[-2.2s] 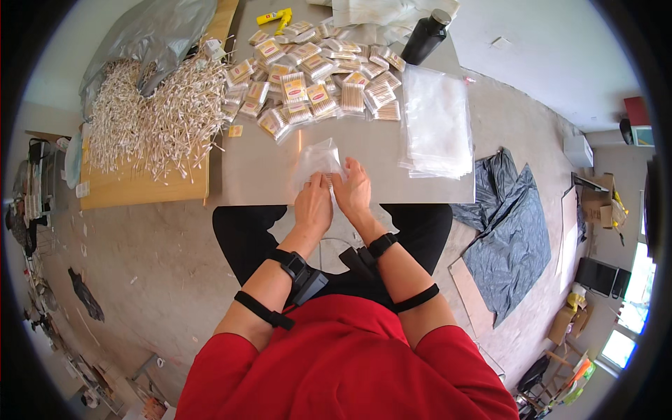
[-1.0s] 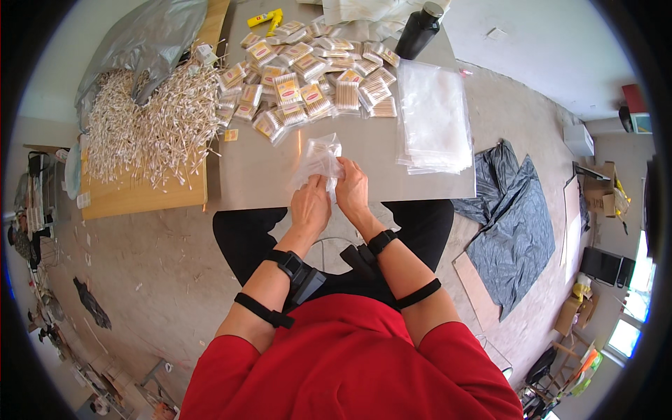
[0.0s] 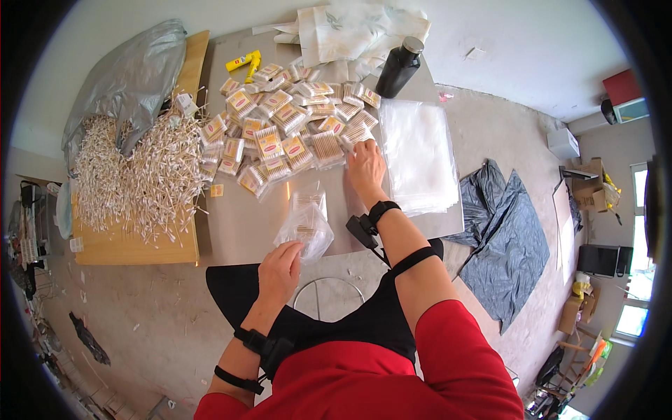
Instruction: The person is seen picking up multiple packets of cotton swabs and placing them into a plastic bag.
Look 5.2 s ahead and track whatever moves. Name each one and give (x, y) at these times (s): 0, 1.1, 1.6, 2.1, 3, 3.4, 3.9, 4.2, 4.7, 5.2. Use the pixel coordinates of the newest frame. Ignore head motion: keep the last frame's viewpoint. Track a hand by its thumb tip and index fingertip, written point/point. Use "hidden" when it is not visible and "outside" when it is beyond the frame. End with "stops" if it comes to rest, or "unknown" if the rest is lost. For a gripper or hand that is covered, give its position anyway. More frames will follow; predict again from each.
clear plastic bag: (306, 228) (299, 227) (311, 213) (308, 215) (305, 219) (313, 219) (307, 215) stops
cotton swab packet: (356, 134) (302, 244) (305, 226) (302, 223) (305, 234) (310, 229) (307, 223) (309, 233) stops
left hand: (298, 253)/(301, 245) (287, 252)/(264, 244) (295, 235)/(289, 236) (292, 237)/(287, 237) (296, 233)/(285, 229) (297, 238)/(288, 232) (310, 234)/(308, 236) (303, 228)/(301, 222) (302, 235)/(305, 222) (305, 238)/(304, 226)
right hand: (353, 155)/(358, 149) (299, 260)/(304, 232) (310, 237)/(309, 211) (304, 224)/(302, 216) (313, 222)/(314, 219) (323, 238)/(335, 234) (325, 234)/(330, 227) (328, 235)/(337, 221) (327, 233)/(333, 215) (326, 229)/(331, 211)

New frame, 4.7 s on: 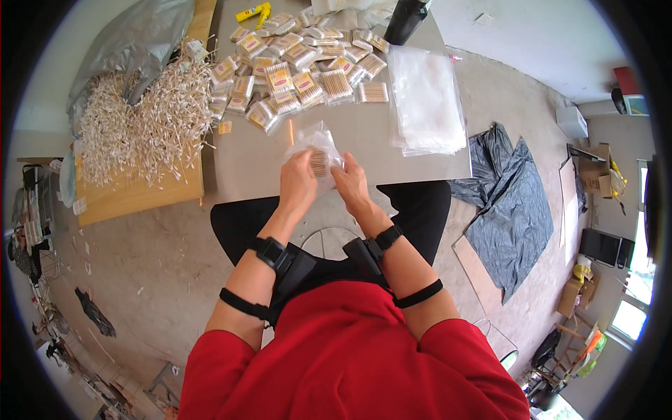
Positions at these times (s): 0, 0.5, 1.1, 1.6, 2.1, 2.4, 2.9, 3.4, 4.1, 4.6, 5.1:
clear plastic bag: (316, 152) (314, 154) (313, 148) (316, 153) (315, 163) (315, 160) (318, 153) (318, 152) (310, 150) (304, 148) (300, 148)
cotton swab packet: (336, 85) (336, 85) (336, 85) (337, 84) (344, 102) (346, 155) (323, 159) (320, 156) (314, 154) (306, 153) (301, 152)
left hand: (311, 166)/(314, 155) (313, 173)/(313, 162) (315, 167)/(317, 156) (300, 171)/(299, 152) (303, 171)/(274, 151) (298, 158)/(292, 159) (291, 167)/(286, 164) (300, 177)/(292, 163) (288, 165)/(276, 145) (284, 162)/(280, 157) (279, 165)/(276, 157)
right hand: (336, 168)/(343, 153) (335, 165)/(340, 149) (333, 159)/(336, 146) (338, 91)/(352, 81) (339, 109)/(357, 103) (348, 155)/(345, 160) (315, 156)/(314, 158) (312, 161)/(315, 161) (303, 154)/(307, 156) (291, 164)/(298, 165) (293, 163)/(288, 159)

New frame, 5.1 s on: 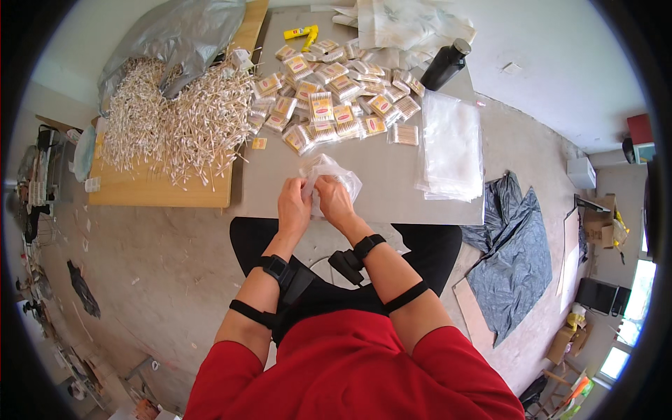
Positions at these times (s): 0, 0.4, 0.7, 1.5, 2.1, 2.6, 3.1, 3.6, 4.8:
cotton swab packet with yellow label: (343, 114) (343, 114) (341, 118) (334, 242) (327, 180) (333, 177) (334, 178) (328, 178) (341, 190)
left hand: (307, 191)/(305, 182) (311, 184)/(304, 173) (312, 185)/(302, 173) (324, 245)/(322, 230) (314, 212)/(313, 201) (327, 192)/(328, 183) (333, 186)/(336, 181) (324, 185)/(325, 174) (334, 184)/(335, 182)
right hand: (320, 191)/(316, 187) (360, 140)/(362, 132) (344, 126)/(358, 115) (354, 233)/(346, 207) (331, 185)/(322, 174) (337, 191)/(346, 190) (336, 197)/(342, 196) (330, 197)/(331, 200) (351, 196)/(352, 195)

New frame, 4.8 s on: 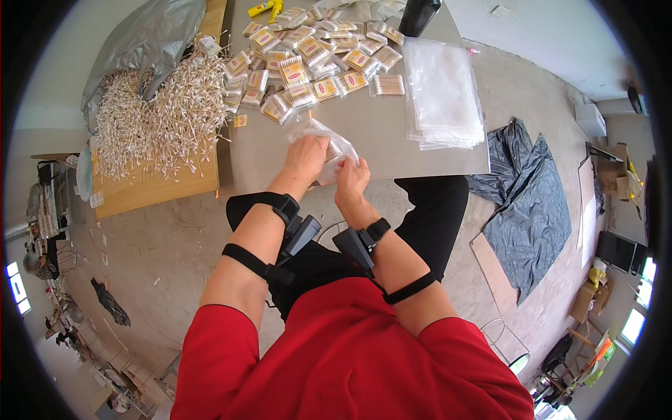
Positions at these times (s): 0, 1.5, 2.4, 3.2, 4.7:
clear plastic bag: (323, 147) (309, 153) (301, 148) (309, 154) (312, 159)
cotton swab packet with yellow label: (330, 151) (311, 158) (318, 145) (328, 146) (337, 154)
left hand: (322, 146)/(323, 144) (314, 166)/(307, 166) (309, 173)/(300, 164) (333, 169)/(323, 172) (321, 189)/(294, 177)
right hand: (342, 156)/(344, 155) (319, 175)/(328, 159) (314, 162)/(309, 154) (332, 160)/(321, 147) (336, 167)/(339, 155)

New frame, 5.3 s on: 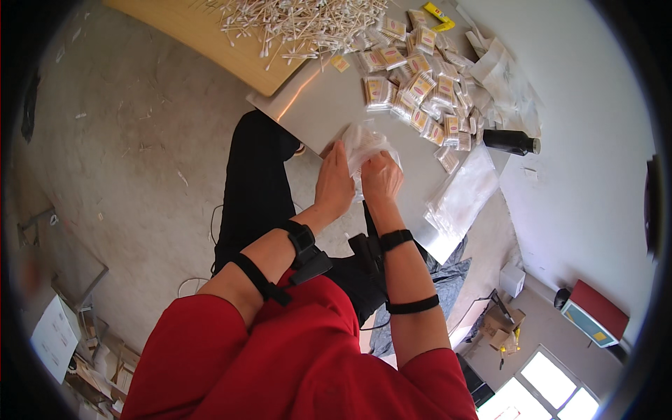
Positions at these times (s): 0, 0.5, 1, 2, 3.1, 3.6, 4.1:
clear plastic bag: (368, 150) (362, 146) (366, 147) (363, 147) (364, 158) (379, 158) (379, 158)
cotton swab packet with yellow and red label: (418, 88) (418, 88) (418, 88) (418, 88) (418, 88) (419, 86) (369, 183)
left hand: (346, 176)/(338, 143) (341, 168)/(334, 140) (350, 174)/(348, 162) (346, 177)/(344, 167) (342, 164)/(336, 144) (348, 156)/(350, 132) (362, 185)/(365, 183)
right hand: (370, 158)/(373, 161) (360, 155)/(362, 153) (359, 154)/(360, 144) (353, 166)/(351, 159) (401, 125)/(400, 127) (412, 98)/(417, 109) (351, 223)/(370, 200)

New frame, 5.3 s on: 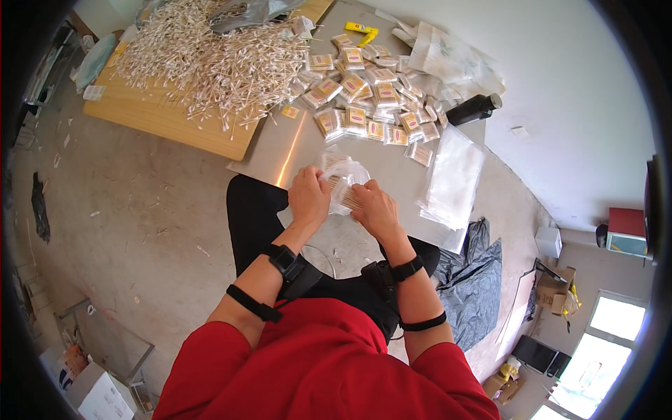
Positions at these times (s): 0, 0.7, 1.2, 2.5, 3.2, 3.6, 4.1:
clear plastic bag: (342, 178) (339, 170) (335, 170) (332, 165) stops
cotton swab packet with yellow and red label: (344, 193) (334, 179) (331, 175) (332, 157) (353, 161) (332, 167) (331, 173)
left hand: (326, 182)/(320, 173) (322, 185)/(318, 175) (316, 179)/(310, 165) (326, 183)/(334, 172) (349, 164)/(343, 147) (304, 158)/(287, 146) (307, 169)/(303, 162)
right hand: (356, 212)/(358, 190) (337, 185)/(337, 180) (342, 188)/(343, 178) (366, 149)/(357, 161) (361, 174)/(371, 157) (329, 183)/(342, 151) (345, 179)/(344, 172)

